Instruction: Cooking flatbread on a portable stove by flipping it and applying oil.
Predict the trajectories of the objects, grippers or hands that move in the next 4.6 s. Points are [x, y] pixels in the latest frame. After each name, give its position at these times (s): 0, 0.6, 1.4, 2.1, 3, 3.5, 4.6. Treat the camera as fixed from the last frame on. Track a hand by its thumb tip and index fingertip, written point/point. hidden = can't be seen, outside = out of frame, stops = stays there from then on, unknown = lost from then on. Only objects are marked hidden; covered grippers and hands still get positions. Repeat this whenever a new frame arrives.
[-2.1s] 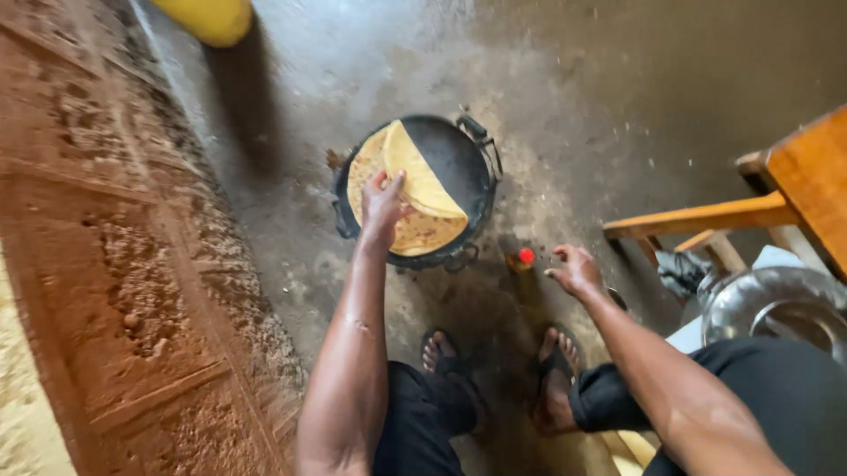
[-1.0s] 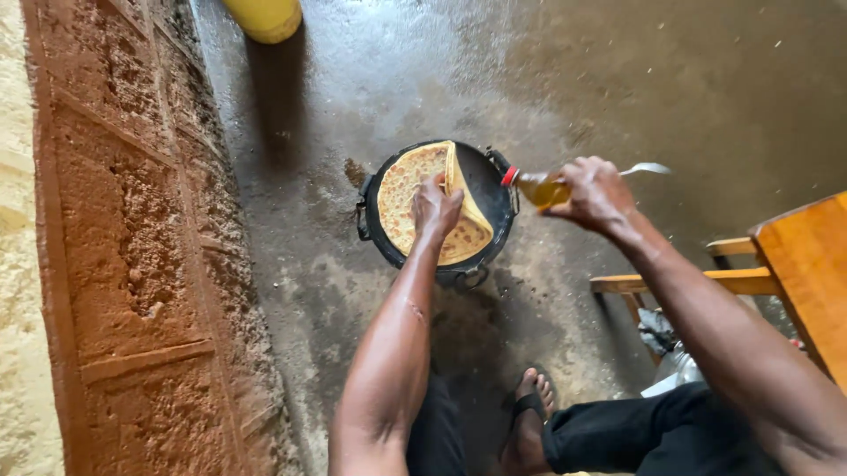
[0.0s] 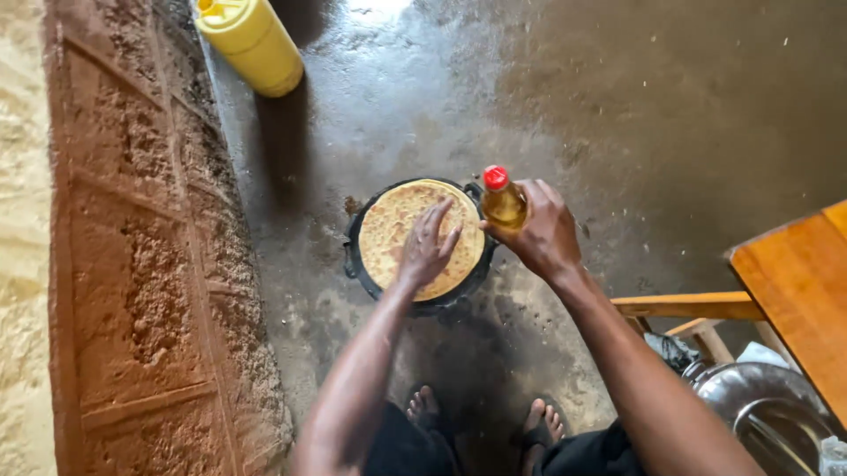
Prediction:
oil bottle with red cap: [503, 202] [545, 170] [549, 185] [545, 171] [562, 164] [568, 175] [553, 171]
left hand: [461, 233]/[454, 205] [450, 221]/[430, 196] [451, 220]/[425, 196] [453, 220]/[430, 193] [455, 241]/[445, 207] [457, 228]/[436, 199] [455, 223]/[430, 195]
right hand: [483, 234]/[510, 198] [499, 212]/[526, 175] [499, 213]/[527, 182] [502, 207]/[531, 175] [514, 200]/[541, 170] [522, 205]/[551, 179] [514, 205]/[542, 179]

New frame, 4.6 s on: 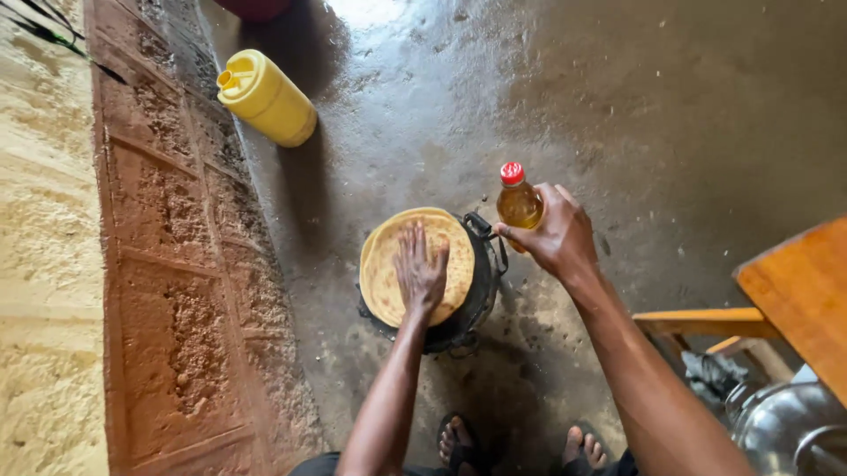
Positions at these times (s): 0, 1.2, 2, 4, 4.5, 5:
oil bottle with red cap: [519, 202] [515, 211] [515, 202] hidden [548, 351] [548, 351]
metal spoon: [602, 242] [605, 256] [603, 245] hidden hidden [498, 240]
left hand: [454, 250]/[429, 223] [466, 264]/[449, 231] [465, 266]/[451, 230] unknown

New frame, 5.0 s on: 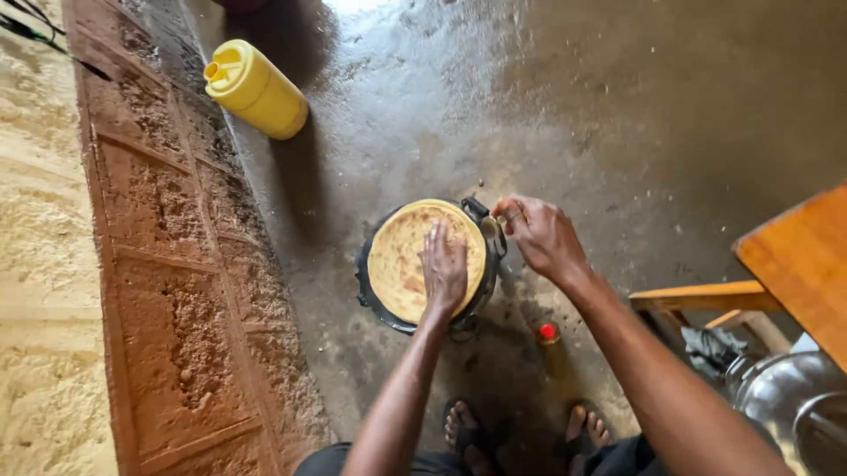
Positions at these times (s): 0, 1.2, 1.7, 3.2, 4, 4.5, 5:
metal spoon: [494, 225] [466, 220] [503, 194] [500, 194] [525, 206] [514, 204] [510, 205]
brown-spotted flatbread: [425, 260] [405, 259] [425, 243] [416, 250] [425, 261] [425, 260] [409, 253]
left hand: [462, 239]/[445, 220] [388, 253]/[387, 249] [470, 237]/[456, 207] [461, 241]/[447, 210] [455, 229]/[435, 210] [472, 260]/[466, 230] [462, 247]/[447, 216]
right hand: [502, 195]/[497, 219] [497, 213]/[479, 218] [534, 188]/[515, 193] [525, 179]/[508, 187] [549, 187]/[531, 198] [536, 187]/[520, 195] [529, 190]/[517, 197]

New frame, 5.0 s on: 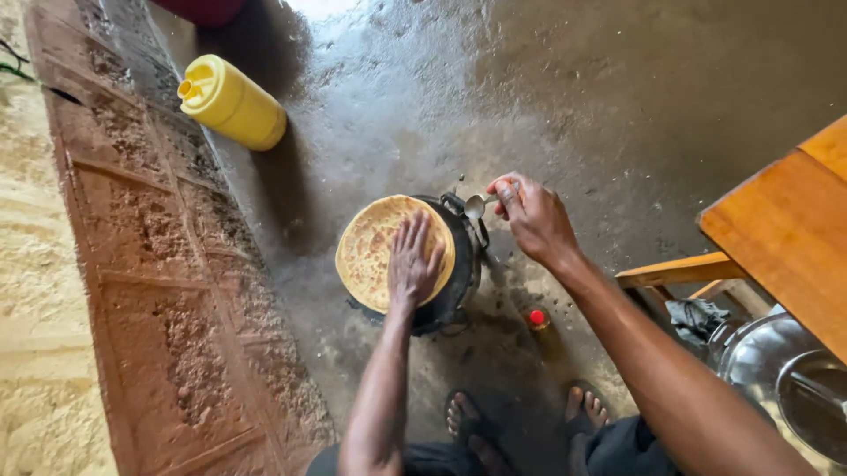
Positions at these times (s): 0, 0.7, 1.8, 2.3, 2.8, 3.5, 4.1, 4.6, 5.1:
metal spoon: [486, 201] [478, 204] [479, 221] [467, 215] [483, 233] [413, 259] [429, 231] [409, 251] [464, 222]
brown-spotted flatbread: [394, 254] [407, 258] [408, 253] [410, 262] [412, 263] [394, 267] [403, 264] [407, 260] [389, 263]
left hand: [445, 245]/[430, 215] [446, 240]/[433, 210] [455, 254]/[442, 221] [425, 226]/[403, 220] [378, 226]/[382, 221] [385, 240]/[376, 246] [406, 242]/[405, 240] [375, 234]/[399, 243] [385, 253]/[384, 253]
right hand: [503, 185]/[492, 192] [497, 187]/[485, 196] [493, 202]/[486, 212] [477, 206]/[470, 218] [507, 206]/[494, 217] [427, 249]/[419, 255] [455, 226]/[441, 230] [415, 255]/[409, 255] [480, 210]/[475, 219]

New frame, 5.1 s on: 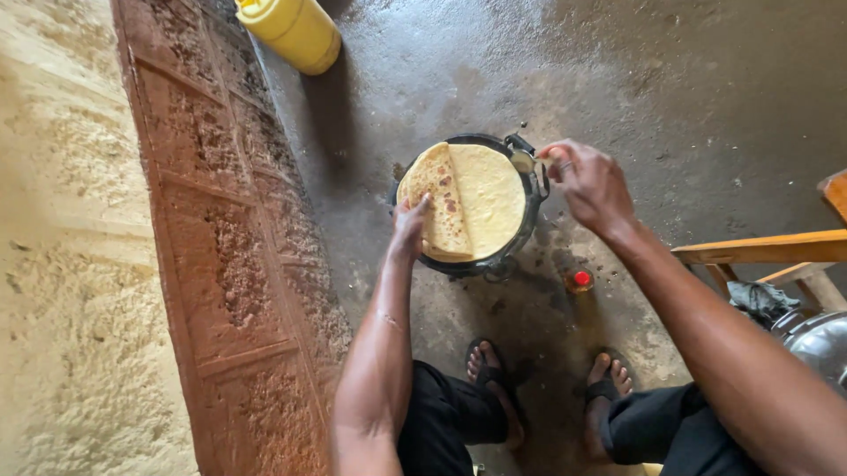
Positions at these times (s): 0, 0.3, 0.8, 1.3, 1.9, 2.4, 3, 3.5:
metal spoon: [533, 161] [531, 186] [495, 200] [482, 229] [549, 202] [540, 199] stops
brown-spotted flatbread: [435, 202] [436, 201] [371, 226] [363, 300] [469, 190] [462, 200] stops
pale flatbread: [487, 201] [487, 201] [463, 204] [458, 203] hidden hidden hidden hidden
left hand: [433, 190]/[431, 191] [433, 186]/[428, 185] [365, 223]/[371, 211] [345, 275]/[350, 269] [434, 215]/[433, 212] [423, 232]/[409, 211] [437, 219]/[433, 199] [486, 220]/[499, 199]
right hand: [555, 149]/[545, 160] [551, 182]/[541, 178] [501, 206]/[509, 208] [519, 245]/[509, 238] [560, 205]/[558, 206] [556, 209]/[552, 209] [551, 212]/[548, 216] [552, 198]/[548, 217]

